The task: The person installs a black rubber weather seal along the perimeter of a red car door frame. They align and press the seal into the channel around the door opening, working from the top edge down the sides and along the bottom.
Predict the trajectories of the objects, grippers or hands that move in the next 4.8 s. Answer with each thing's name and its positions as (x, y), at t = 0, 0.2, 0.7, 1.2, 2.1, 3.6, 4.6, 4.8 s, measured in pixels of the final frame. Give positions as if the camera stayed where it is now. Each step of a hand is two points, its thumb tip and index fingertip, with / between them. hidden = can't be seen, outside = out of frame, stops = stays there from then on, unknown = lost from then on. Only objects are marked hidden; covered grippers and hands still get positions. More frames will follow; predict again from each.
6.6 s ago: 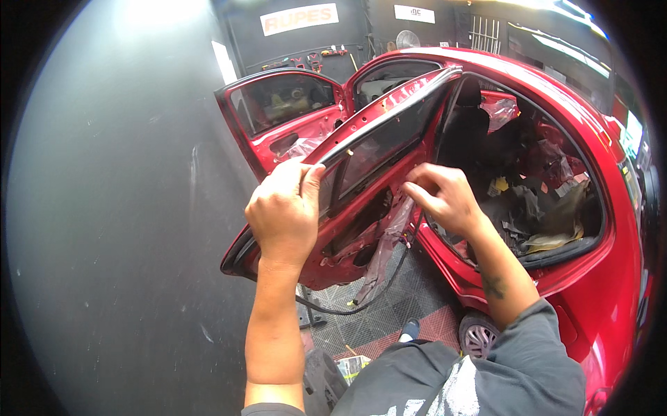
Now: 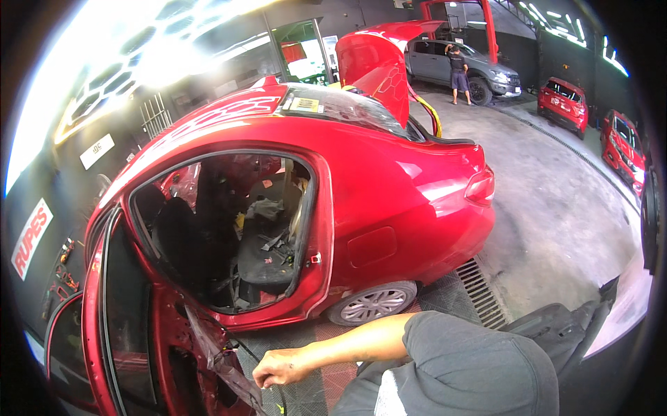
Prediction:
black rubber weather seal: (105, 312) (104, 317) (108, 381) (103, 391) outside stops
red rear car door: (158, 348) (157, 347) (146, 381) (145, 406) outside outside outside outside
small plastic retaining clip: hidden hidden hidden (113, 365) (107, 405) outside hidden hidden
right hand: (267, 388)/(264, 385) (256, 383)/(252, 379) (192, 375)/(191, 372) (115, 366)/(116, 368) (107, 403)/(106, 403) outside stops

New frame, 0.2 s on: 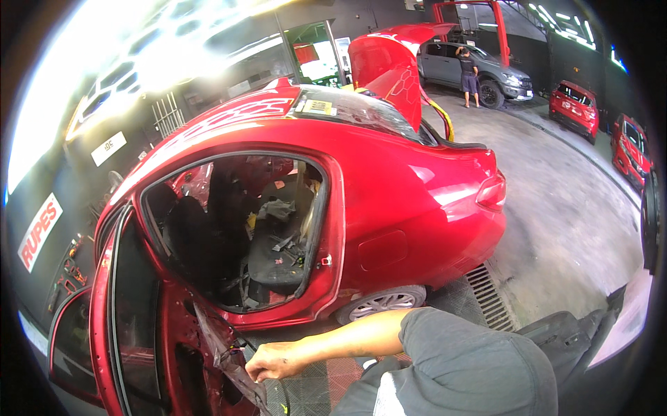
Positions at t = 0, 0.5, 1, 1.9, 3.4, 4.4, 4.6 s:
black rubber weather seal: (113, 312) (113, 374) (107, 385) outside stops
red rear car door: (165, 343) (152, 376) (149, 400) outside outside outside outside
small plastic retaining clip: hidden hidden (119, 360) (111, 398) outside hidden hidden
left hand: outside outside/(116, 415) outside outside outside stops
right hand: (261, 383)/(258, 378) (198, 372)/(197, 369) (121, 361)/(122, 362) (111, 396)/(110, 396) outside stops

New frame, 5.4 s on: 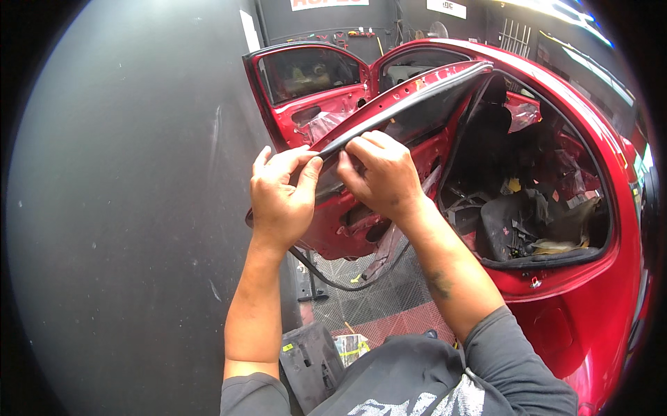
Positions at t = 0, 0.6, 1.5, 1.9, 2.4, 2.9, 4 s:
black rubber weather seal: (333, 147) (340, 133) (360, 102) (354, 105) (351, 111) (340, 113) (407, 89)
red rear car door: (349, 200) (383, 169) (427, 155) (424, 154) (420, 160) (418, 164) (443, 145)
left hand: (317, 159)/(314, 158) (313, 159)/(311, 151) (302, 159)/(303, 149) (300, 161)/(299, 150) (320, 165)/(308, 155) (308, 138)/(297, 143) (403, 98)/(398, 73)
right hand: (338, 159)/(351, 159) (420, 100)/(413, 88) (392, 94)/(390, 85) (388, 98)/(386, 87) (385, 99)/(381, 89) (383, 100)/(369, 98) (438, 85)/(437, 78)

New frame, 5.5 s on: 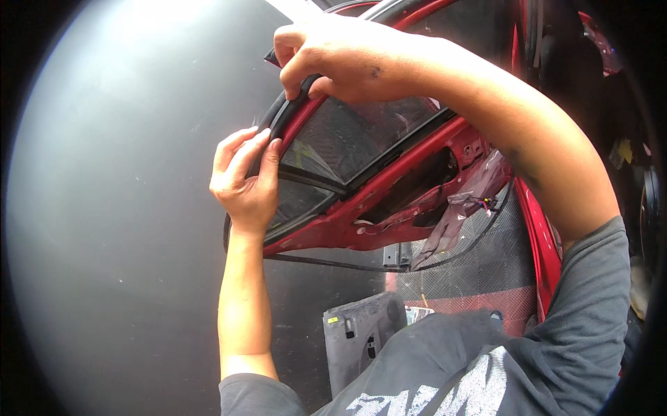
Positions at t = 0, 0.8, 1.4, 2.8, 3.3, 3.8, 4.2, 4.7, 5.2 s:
black rubber weather seal: (283, 118) (277, 117) (276, 117) (336, 47) (354, 32) (379, 13) outside outside outside
red rear car door: (391, 166) (401, 172) (399, 167) (446, 122) (447, 122) (451, 122) (454, 108) (460, 115) (466, 107)
left hand: (273, 142)/(266, 132) (259, 143)/(253, 135) (274, 120)/(273, 126) (308, 85)/(312, 59) (320, 84)/(326, 51) (365, 24)/(366, 7) (380, 34)/(390, 12) outside outside
right hand: (314, 90)/(298, 90) (303, 90)/(291, 90) (335, 93)/(308, 89) (383, 22)/(375, 12) (420, 8)/outside (410, 1)/outside outside outside outside

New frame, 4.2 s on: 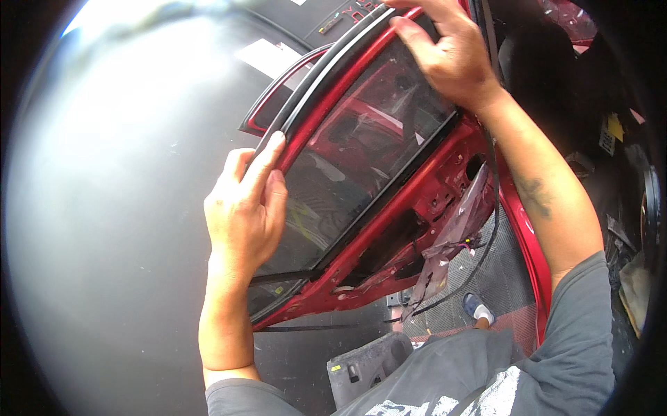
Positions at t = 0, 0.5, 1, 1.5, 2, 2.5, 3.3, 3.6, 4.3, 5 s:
black rubber weather seal: (287, 120) (301, 87) (299, 79) (308, 79) (329, 83) (372, 29) (224, 193) (210, 243) (222, 276) (222, 276)
red rear car door: (375, 208) (389, 209) (394, 199) (394, 187) (402, 196) (407, 194) (366, 238) (351, 251) (376, 198) (376, 198)
left hand: (272, 173)/(278, 141) (301, 104)/(293, 80) (288, 101)/(294, 76) (296, 106)/(311, 72) (335, 109)/(328, 70) (380, 68)/(367, 29) (230, 277)/(211, 272) (230, 288)/(213, 291) (234, 317)/(208, 311) (334, 355)/(337, 352)
right hand: (385, 36)/(367, 12) (350, 53)/(342, 43) (344, 55)/(339, 49) (356, 50)/(332, 36) (386, 86)/(353, 58) (467, 271)/(466, 247) (503, 323)/(508, 308) (503, 334)/(507, 320) (512, 369)/(519, 360) (522, 404)/(532, 395)

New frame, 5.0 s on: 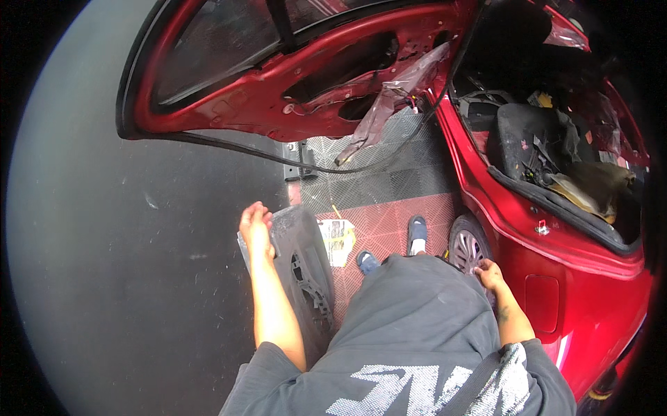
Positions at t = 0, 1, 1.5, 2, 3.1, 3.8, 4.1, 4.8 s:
black rubber weather seal: (141, 52) (141, 52) (141, 52) (141, 52) (141, 52) (450, 25) (456, 41) (451, 36)
left hand: (260, 207)/(261, 204) (363, 230)/(358, 223) (354, 195)/(354, 196) (378, 149)/(376, 152) (424, 133)/(418, 136) (460, 27)/(439, 18) (457, 33)/(451, 33) (456, 41)/(452, 42)
right hand: (474, 271)/(479, 264) (465, 205)/(466, 198) (488, 168)/(484, 168) (500, 169)/(498, 170) (536, 181)/(536, 185) (521, 171)/(522, 172) (533, 178)/(535, 181) (519, 161)/(522, 164)

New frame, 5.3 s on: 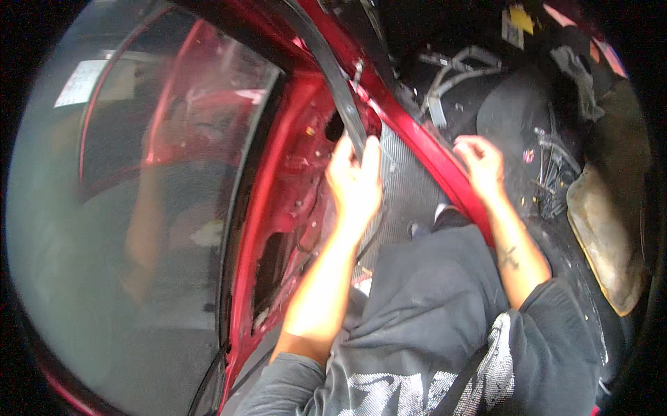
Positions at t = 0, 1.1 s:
black rubber weather seal: (356, 133) (464, 68)
left hand: (371, 141)/(369, 151) (288, 22)/(315, 10)
right hand: (461, 146)/(459, 142) (562, 85)/(548, 89)

